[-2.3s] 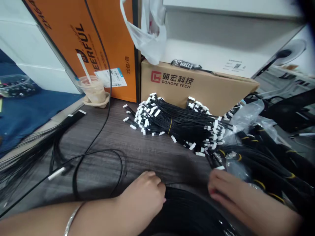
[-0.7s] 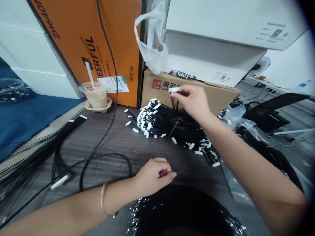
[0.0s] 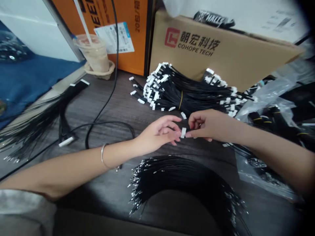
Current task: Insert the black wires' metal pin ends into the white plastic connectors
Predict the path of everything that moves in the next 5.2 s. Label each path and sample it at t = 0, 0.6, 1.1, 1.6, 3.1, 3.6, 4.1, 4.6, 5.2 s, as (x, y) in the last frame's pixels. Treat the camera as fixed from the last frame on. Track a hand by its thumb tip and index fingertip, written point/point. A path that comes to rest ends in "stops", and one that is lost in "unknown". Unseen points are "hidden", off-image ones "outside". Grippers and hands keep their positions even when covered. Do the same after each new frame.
black wire harness with white connectors: (193, 130) (183, 134) (192, 145) (192, 146) (199, 143) (182, 137) stops
black wire with metal pins: hidden hidden hidden (148, 172) hidden (185, 142) stops
left hand: (182, 134)/(182, 124) (176, 132)/(174, 135) (173, 132)/(175, 135) (174, 132)/(175, 135) (177, 137)/(176, 133) (178, 139)/(179, 135) stops
right hand: (185, 137)/(193, 133) (172, 157)/(168, 158) (157, 168)/(155, 173) (151, 174)/(152, 179) unknown

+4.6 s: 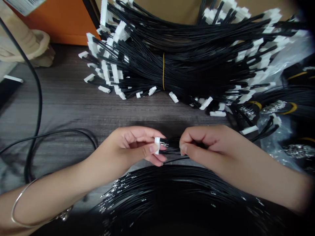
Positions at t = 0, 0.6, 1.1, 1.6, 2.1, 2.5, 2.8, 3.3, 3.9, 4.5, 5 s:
black wire harness with white connectors: (172, 144) (172, 145) (171, 146) (171, 146) (171, 146) (171, 146) (171, 147) (170, 147) (169, 146) (166, 149) (166, 147)
black wire with metal pins: (177, 147) (177, 148) (176, 149) (176, 149) (176, 149) (176, 149) (175, 150) (174, 149) (174, 148) (169, 151) (168, 148)
right hand: (183, 147)/(189, 161) (182, 148)/(189, 160) (182, 150)/(185, 162) (184, 152)/(188, 163) (183, 151)/(187, 162) (184, 152)/(188, 164) (181, 153)/(185, 165) (177, 151)/(182, 163) (179, 149)/(180, 161) (175, 152)/(175, 163) (172, 149)/(173, 159)

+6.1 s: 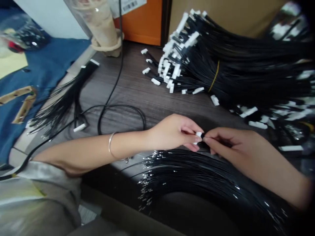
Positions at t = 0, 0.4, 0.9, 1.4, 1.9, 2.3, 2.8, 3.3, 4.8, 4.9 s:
black wire harness with white connectors: (203, 138) (215, 138) (221, 146) (240, 148) (211, 131) (209, 130) (208, 130) (207, 131) (225, 138) (224, 141)
black wire with metal pins: hidden hidden (117, 185) hidden (213, 135) (210, 134) (207, 135) (207, 136) hidden hidden
left hand: (201, 142)/(207, 137) (202, 137)/(207, 134) (202, 131)/(202, 127) (202, 133)/(201, 129) (204, 133)/(205, 127) (202, 131)/(204, 127) (202, 132)/(206, 127) (201, 133)/(207, 129) (198, 128)/(202, 125) (198, 128)/(202, 125)

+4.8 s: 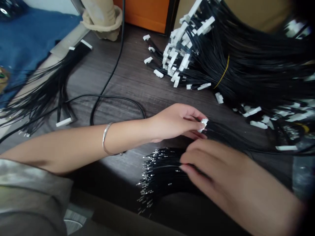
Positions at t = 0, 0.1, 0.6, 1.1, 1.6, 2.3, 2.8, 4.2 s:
black wire harness with white connectors: (236, 139) (235, 143) (228, 144) (224, 129) (214, 129) (215, 130) stops
black wire with metal pins: hidden (164, 168) (158, 167) (203, 153) (212, 137) (215, 137) (212, 137) (216, 138)

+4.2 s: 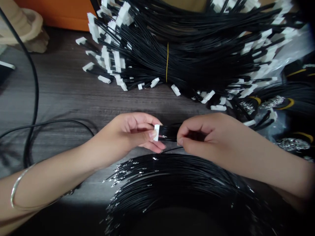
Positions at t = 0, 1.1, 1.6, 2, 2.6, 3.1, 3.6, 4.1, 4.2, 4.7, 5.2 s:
black wire harness with white connectors: (169, 132) (168, 133) (167, 134) (166, 133) (163, 136) (194, 144) (221, 126) (269, 95) (188, 126) (183, 121) (192, 112)
black wire with metal pins: (175, 140) (171, 140) (169, 140) (169, 140) (165, 139) hidden hidden hidden hidden hidden hidden
black wire with metal pins: (176, 148) (176, 148) (176, 148) (176, 148) (176, 148) (176, 148) (176, 148) (176, 148) (176, 148) (176, 159) (189, 134)
left hand: (162, 134)/(164, 129) (163, 136)/(165, 130) (162, 135)/(165, 131) (161, 135)/(164, 130) (162, 138)/(166, 132) (163, 134)/(174, 131) (171, 205)/(190, 178) (182, 190)/(189, 134) (165, 141)/(174, 116) (152, 117)/(154, 117) (150, 117)/(158, 108)
right hand: (184, 142)/(183, 152) (180, 143)/(179, 153) (178, 143)/(177, 153) (177, 140)/(178, 150) (171, 141)/(172, 150) (189, 150)/(181, 132) unknown

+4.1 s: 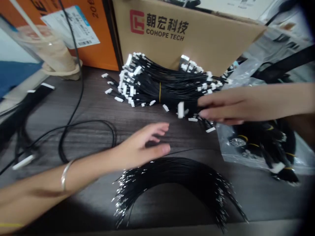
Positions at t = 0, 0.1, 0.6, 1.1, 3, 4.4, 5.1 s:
black wire harness with white connectors: (196, 110) (170, 124) (169, 124) (173, 119) (161, 128) (159, 127) (171, 127)
black wire with metal pins: (187, 150) (187, 150) (171, 152) (177, 134) (157, 149) (162, 129) hidden
left hand: (168, 152)/(171, 129) (159, 129)/(164, 120) (152, 122)/(152, 123) (151, 122)/(155, 117) (154, 133)/(157, 125) (153, 129)/(153, 124) (152, 130)/(154, 123)
right hand: (197, 105)/(197, 105) (180, 112)/(179, 112) (168, 154)/(166, 155) (176, 138)/(172, 137) (155, 150)/(146, 147) (165, 127)/(166, 129) (164, 151)/(160, 153)

